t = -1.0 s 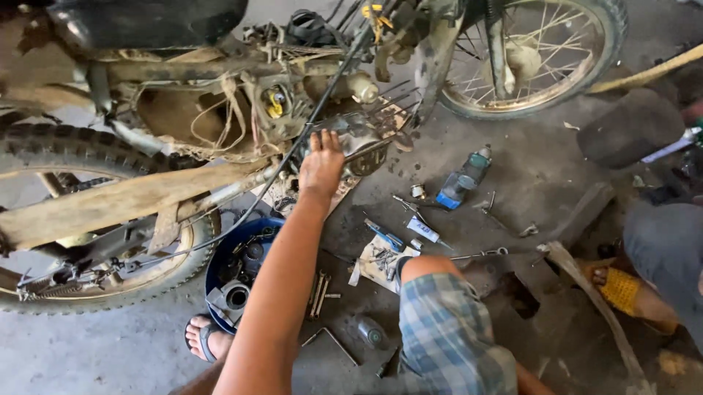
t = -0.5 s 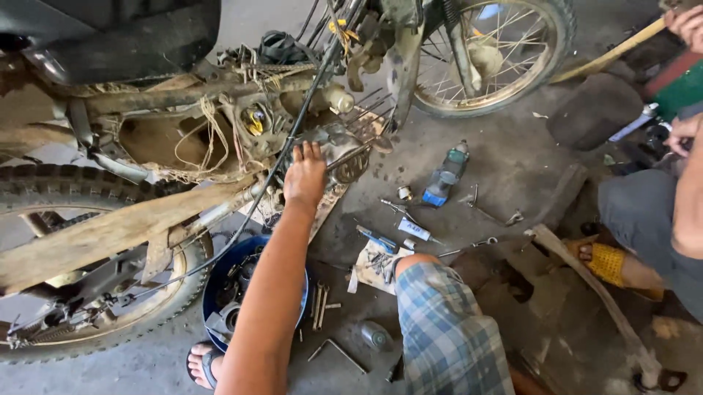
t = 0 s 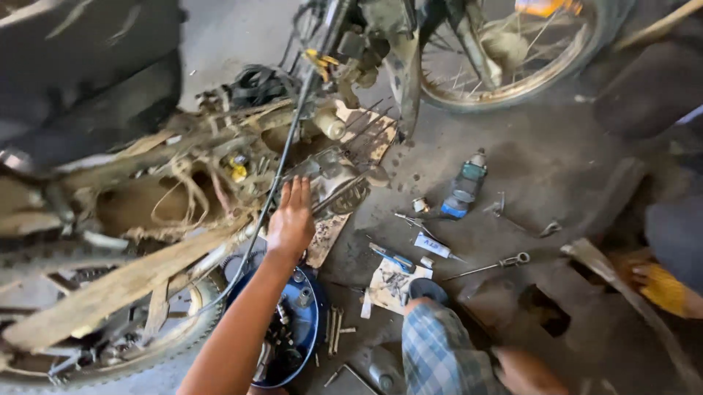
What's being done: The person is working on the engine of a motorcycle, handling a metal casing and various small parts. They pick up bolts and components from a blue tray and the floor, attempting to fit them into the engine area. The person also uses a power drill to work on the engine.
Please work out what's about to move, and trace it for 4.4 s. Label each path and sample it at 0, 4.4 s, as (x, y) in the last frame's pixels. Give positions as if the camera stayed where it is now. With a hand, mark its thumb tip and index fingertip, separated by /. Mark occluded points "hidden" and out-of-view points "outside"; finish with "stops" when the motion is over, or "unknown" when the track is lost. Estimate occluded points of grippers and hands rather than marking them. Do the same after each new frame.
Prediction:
right hand: (486, 351)/(491, 349) (351, 200)/(354, 197)

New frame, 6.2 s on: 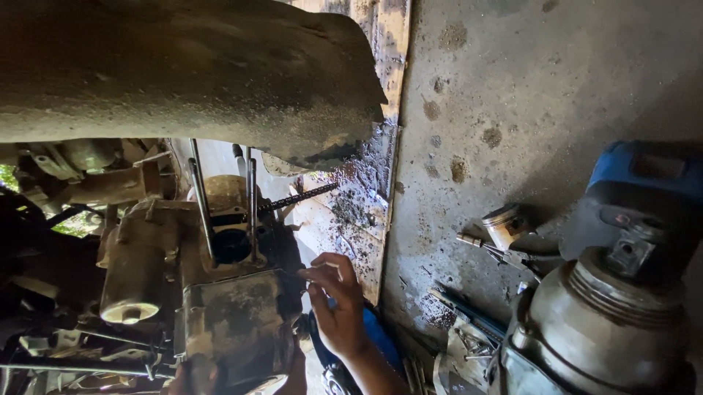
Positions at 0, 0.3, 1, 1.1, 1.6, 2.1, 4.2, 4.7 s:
right hand: (313, 285)/(302, 274) (316, 290)/(301, 267) (313, 294)/(300, 272) (312, 290)/(298, 267) (296, 352)/(292, 308) (239, 361)/(252, 353) (302, 360)/(318, 285) (259, 350)/(274, 296)

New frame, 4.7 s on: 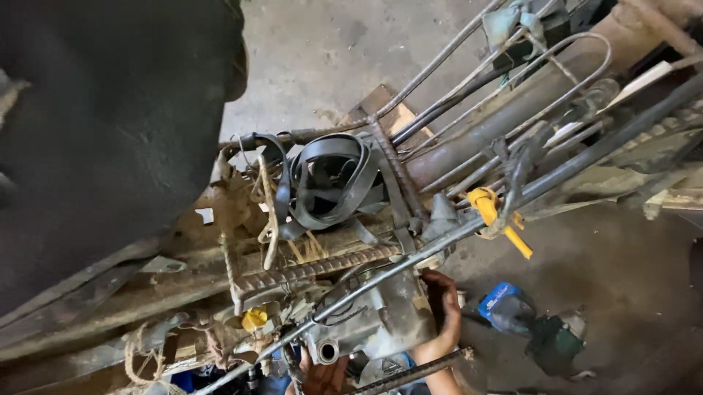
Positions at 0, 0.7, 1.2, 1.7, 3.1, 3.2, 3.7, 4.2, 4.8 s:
right hand: (448, 296)/(429, 277) (421, 279)/(406, 274) (436, 281)/(423, 270) (422, 275)/(401, 266) (374, 344)/(376, 341) (355, 365)/(359, 359) outside/(321, 392) (468, 308)/(472, 291) (492, 353)/(491, 337)

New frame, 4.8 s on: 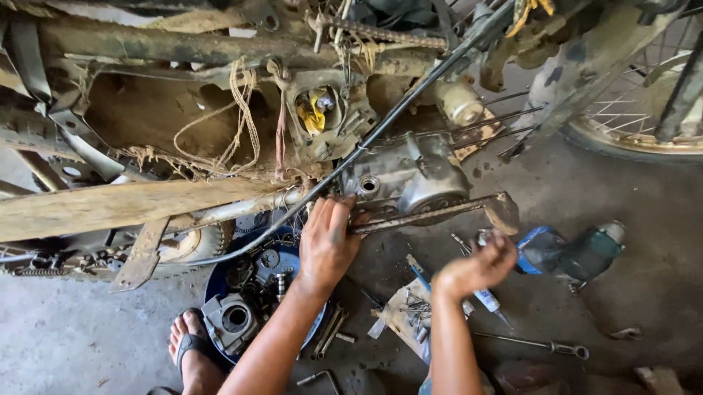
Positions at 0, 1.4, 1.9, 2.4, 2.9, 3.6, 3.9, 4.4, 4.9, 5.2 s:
left hand: (350, 228)/(349, 200) (339, 228)/(351, 230) (344, 230)/(354, 233) (363, 236)/(357, 229) (366, 231)/(354, 219) (374, 222)/(345, 204) (373, 223)/(344, 206) (367, 229)/(358, 222) stops
right hand: (503, 242)/(503, 236) (508, 196)/(497, 183) (548, 270)/(539, 260) (497, 196)/(485, 192) (478, 201)/(478, 189) (457, 216)/(482, 207) (454, 217)/(483, 207) (476, 214)/(486, 196) (530, 207)/(511, 191) (564, 222)/(554, 221)

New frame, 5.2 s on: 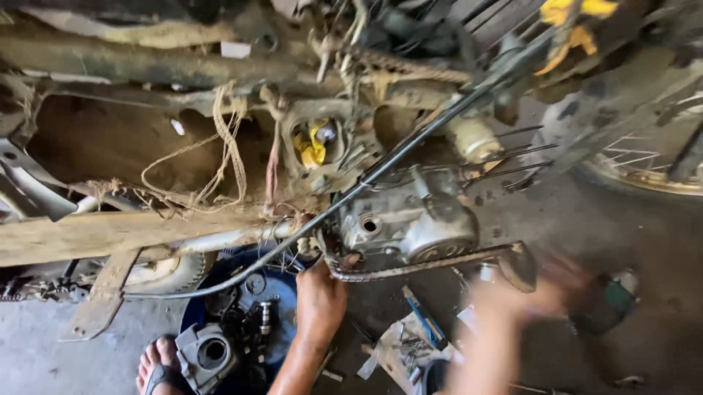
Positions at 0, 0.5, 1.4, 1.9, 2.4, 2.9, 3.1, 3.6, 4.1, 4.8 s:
bent metal kick-start lever: (589, 371) (589, 371) (589, 371) (589, 371) (589, 371) (612, 311) (611, 316) (536, 327) (284, 364) (294, 308)
left hand: (352, 259)/(346, 260) (352, 258)/(347, 258) (353, 257)/(347, 258) (343, 270)/(345, 262) (349, 260)/(348, 270) (346, 277)/(357, 283) (347, 317)/(343, 324) (366, 343)/(360, 347) (319, 335)/(326, 324) (302, 304)/(297, 302)
right hand: (560, 255)/(549, 253) (573, 266)/(560, 256) (469, 277)/(438, 253) (456, 271)/(445, 270) (377, 367)/(380, 357) (608, 321)/(620, 307) (605, 323)/(621, 313) (497, 359)/(493, 338) (349, 323)/(352, 304) (364, 262)/(359, 259)

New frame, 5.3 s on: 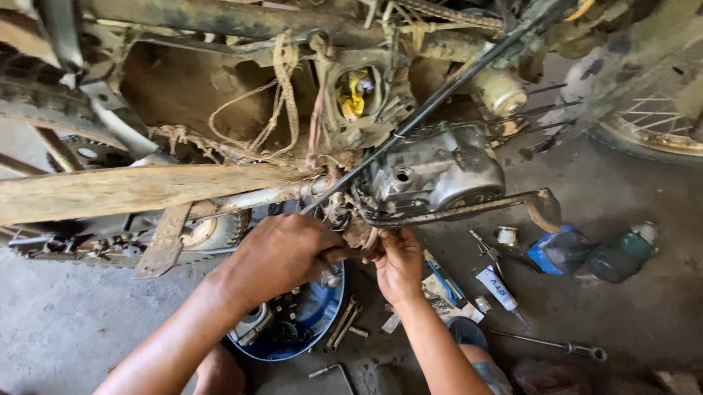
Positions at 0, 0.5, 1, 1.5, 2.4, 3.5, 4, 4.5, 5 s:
bent metal kick-start lever: (349, 253) (345, 259) (330, 259) (323, 259) (362, 249) (346, 260) (345, 272) (343, 259) (339, 269)
left hand: (336, 264)/(337, 253) (336, 268)/(331, 255) (326, 269)/(316, 258) (324, 271)/(316, 262) (355, 256)/(336, 244) (340, 263)/(324, 249) (339, 267)/(316, 258) (339, 249)/(323, 240) (337, 252)/(322, 236)
right hand: (385, 230)/(381, 228) (382, 231)/(379, 228) (378, 232)/(374, 228) (374, 234)/(371, 230) (385, 229)/(379, 227) (468, 249)/(458, 243) (496, 207)/(507, 197) (411, 226)/(395, 225) (369, 245)/(356, 243)

